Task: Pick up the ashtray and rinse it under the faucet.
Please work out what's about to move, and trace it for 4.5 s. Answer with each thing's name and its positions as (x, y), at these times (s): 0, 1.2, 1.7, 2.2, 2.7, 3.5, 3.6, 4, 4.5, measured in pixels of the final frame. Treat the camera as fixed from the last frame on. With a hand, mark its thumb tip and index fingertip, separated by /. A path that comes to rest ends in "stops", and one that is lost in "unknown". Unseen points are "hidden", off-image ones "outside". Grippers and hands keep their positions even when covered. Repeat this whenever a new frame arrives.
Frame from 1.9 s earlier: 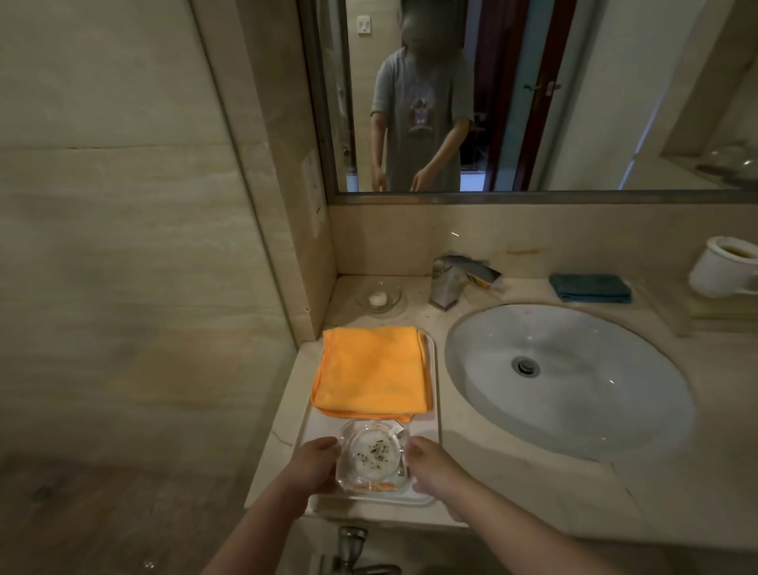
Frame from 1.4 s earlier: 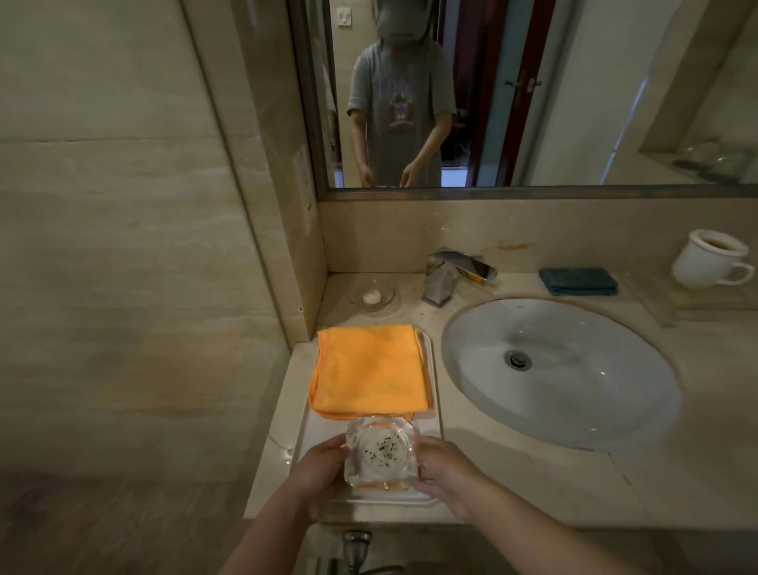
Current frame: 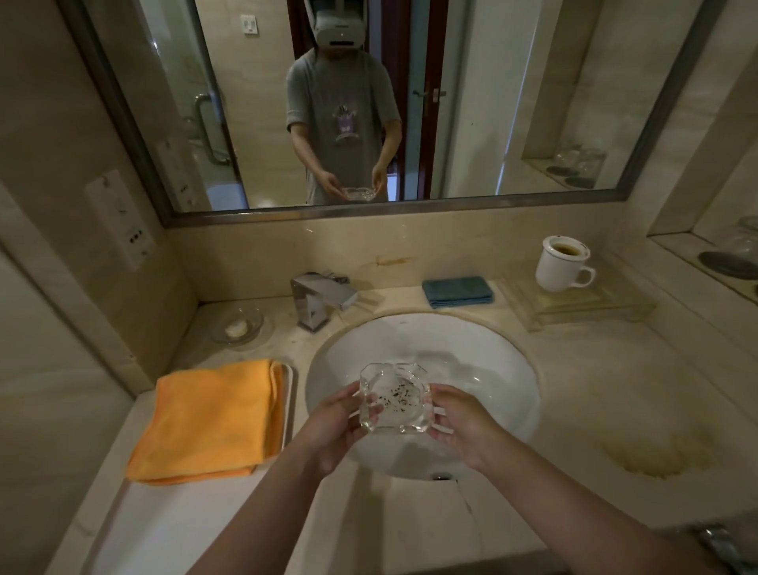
clear glass ashtray: (394, 397) (364, 343) (365, 342) (365, 339) (369, 336) (385, 345) (388, 344) (375, 345) (367, 354)
left hand: (365, 398)/(373, 381) (341, 342)/(348, 335) (344, 341)/(348, 335) (346, 334)/(350, 332) (348, 332)/(354, 330) (365, 334)/(371, 332) (369, 331)/(375, 331) (348, 314)/(367, 330) (342, 326)/(358, 343)
right hand: (427, 395)/(415, 390) (366, 274)/(364, 277) (349, 278)/(345, 269) (355, 274)/(346, 274) (356, 273)/(348, 274) (402, 315)/(382, 329) (403, 315)/(383, 329) (386, 310)/(369, 330) (376, 322)/(359, 338)

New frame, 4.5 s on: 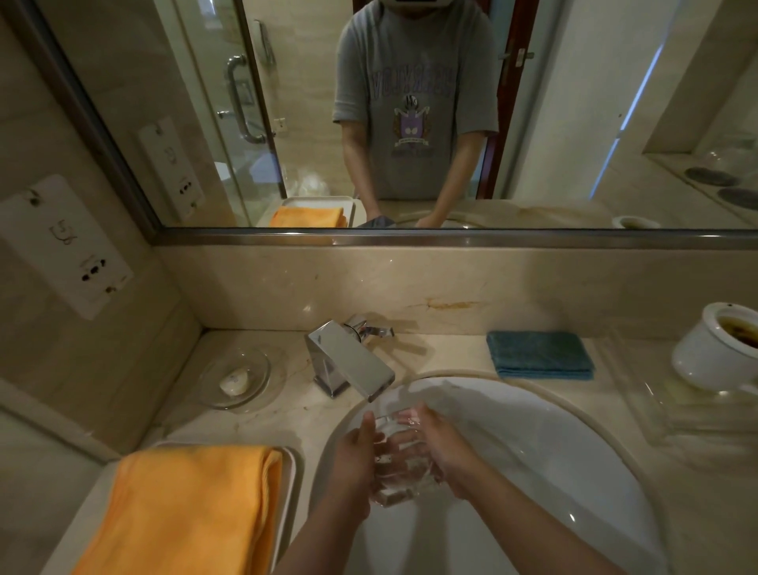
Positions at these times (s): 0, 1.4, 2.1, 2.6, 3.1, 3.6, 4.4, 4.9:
clear glass ashtray: (402, 455) (391, 445) (398, 452) (399, 445) (395, 447) (398, 463) (401, 442) (403, 434)
left hand: (370, 411)/(390, 434) (349, 426)/(385, 430) (401, 461)/(385, 460) (389, 453)/(394, 447) (368, 431)/(378, 437) (371, 430)/(400, 446) (363, 412)/(396, 426) (366, 411)/(399, 419)
right hand: (419, 403)/(393, 421) (391, 442)/(394, 429) (403, 423)/(396, 442) (395, 449)/(397, 427) (400, 464)/(396, 416) (412, 429)/(410, 412) (372, 472)/(389, 432) (379, 455)/(392, 417)

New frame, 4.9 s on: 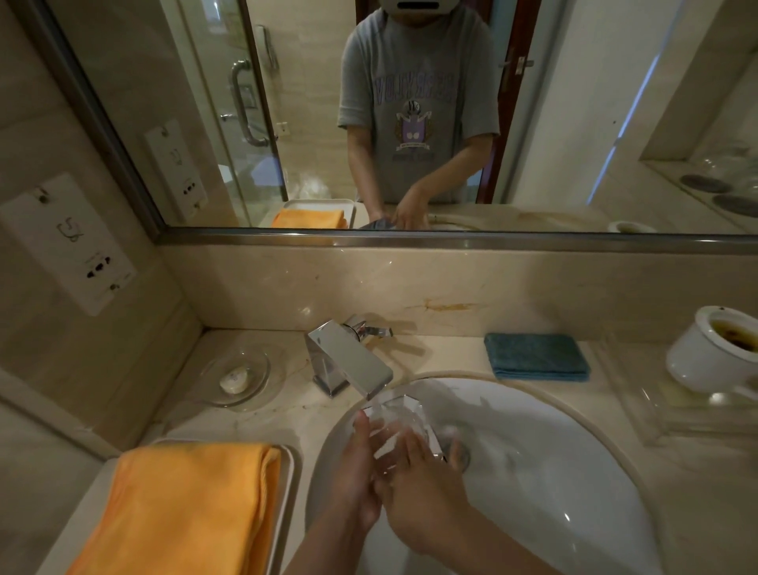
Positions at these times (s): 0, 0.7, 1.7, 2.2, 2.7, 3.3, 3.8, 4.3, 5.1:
clear glass ashtray: (400, 433) (393, 444) (411, 430) (414, 424) (422, 426) (415, 441) (402, 436) (399, 440) (392, 443)
left hand: (364, 409)/(397, 418) (354, 414)/(389, 418) (345, 433)/(352, 404) (419, 559)/(415, 454) (385, 459)/(399, 453) (390, 410)/(414, 413) (371, 408)/(399, 403) (370, 418)/(396, 415) (358, 419)/(386, 415)
right hand: (376, 453)/(389, 415) (450, 392)/(433, 404) (422, 419)/(419, 411) (424, 417)/(417, 410) (438, 410)/(431, 407) (457, 402)/(428, 431) (434, 411)/(424, 385) (409, 466)/(400, 408) (401, 481)/(385, 466)

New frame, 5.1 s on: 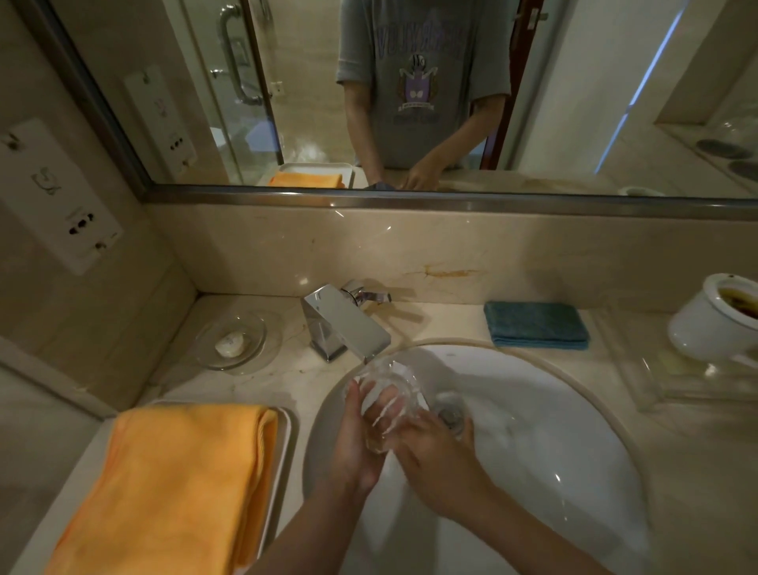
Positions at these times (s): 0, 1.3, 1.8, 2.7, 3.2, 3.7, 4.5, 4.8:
clear glass ashtray: (388, 405) (386, 404) (397, 415) (393, 421) (397, 424) (394, 427) (384, 409) (391, 406)
left hand: (355, 382)/(384, 379) (397, 407)/(394, 395) (391, 412)/(394, 403) (382, 407)/(385, 406) (386, 411)/(386, 407) (388, 421)/(387, 419) (356, 383)/(375, 390) (356, 389)/(388, 396)
right hand: (397, 440)/(382, 427) (392, 426)/(399, 395) (413, 396)/(407, 406) (412, 402)/(406, 413) (416, 408)/(409, 417) (406, 415)/(404, 421) (403, 408)/(410, 372) (361, 443)/(359, 401)

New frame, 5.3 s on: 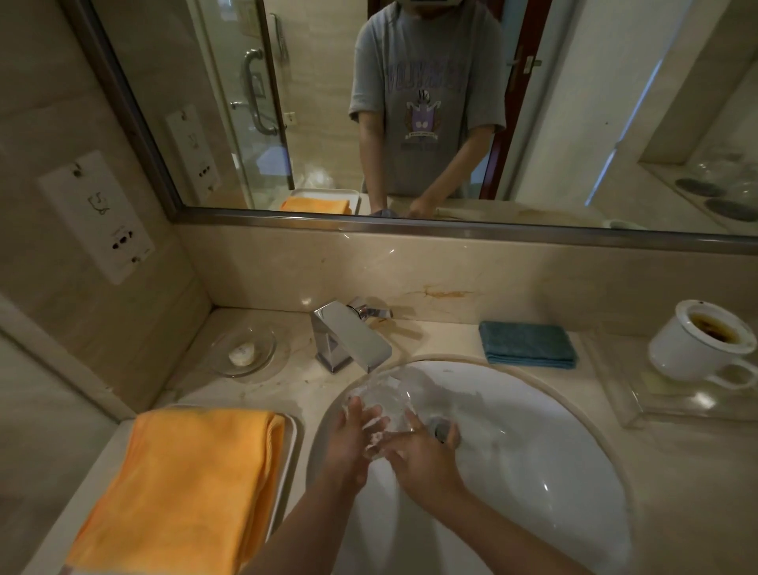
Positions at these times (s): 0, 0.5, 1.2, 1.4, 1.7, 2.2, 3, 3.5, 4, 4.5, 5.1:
clear glass ashtray: (379, 414) (385, 408) (384, 409) (381, 412) (378, 417) (376, 416) (389, 432) (398, 427) (389, 430) (393, 428) (397, 425)
left hand: (356, 395)/(377, 403) (384, 407)/(392, 393) (380, 411)/(384, 399) (377, 418)/(371, 407) (376, 427)/(370, 420) (382, 424)/(392, 413) (364, 421)/(360, 405) (379, 413)/(395, 400) (373, 408)/(387, 403) (380, 399)/(389, 401) (380, 397)/(402, 408)
right hand: (383, 441)/(374, 446) (384, 414)/(396, 402) (397, 409)/(392, 410) (390, 412)/(384, 413) (395, 407)/(384, 399) (379, 416)/(379, 412) (389, 416)/(380, 418) (398, 408)/(390, 412) (387, 400)/(380, 403) (395, 401)/(390, 391) (389, 391)/(391, 387)

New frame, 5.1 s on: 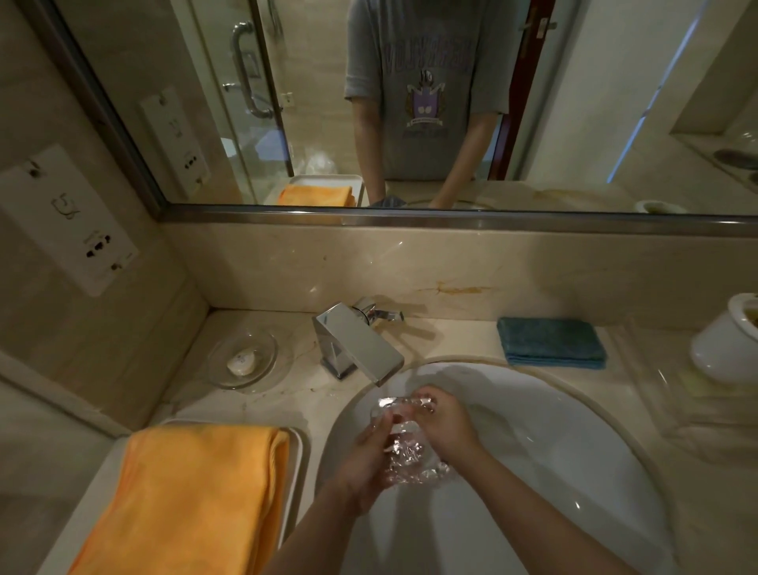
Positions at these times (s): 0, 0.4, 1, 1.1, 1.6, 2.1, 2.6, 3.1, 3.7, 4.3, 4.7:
clear glass ashtray: (411, 440) (397, 418) (394, 426) (394, 426) (395, 435) (404, 435) (404, 433) (405, 431) (415, 451) (408, 452) (402, 452)
left hand: (392, 408)/(416, 419) (372, 400)/(400, 405) (377, 409)/(392, 407) (381, 413)/(390, 408) (393, 438)/(399, 413) (401, 400)/(402, 406) (388, 405)/(399, 415) (409, 401)/(407, 394) (396, 402)/(403, 420) (393, 406)/(405, 420) (385, 399)/(393, 420)
right hand: (401, 402)/(403, 397) (383, 481)/(378, 466) (407, 468)/(367, 447) (408, 457)/(378, 451) (403, 433)/(404, 424) (414, 436)/(410, 427) (415, 425)/(412, 408) (413, 399)/(413, 391) (407, 417)/(410, 421) (408, 414)/(410, 423) (400, 410)/(399, 416)

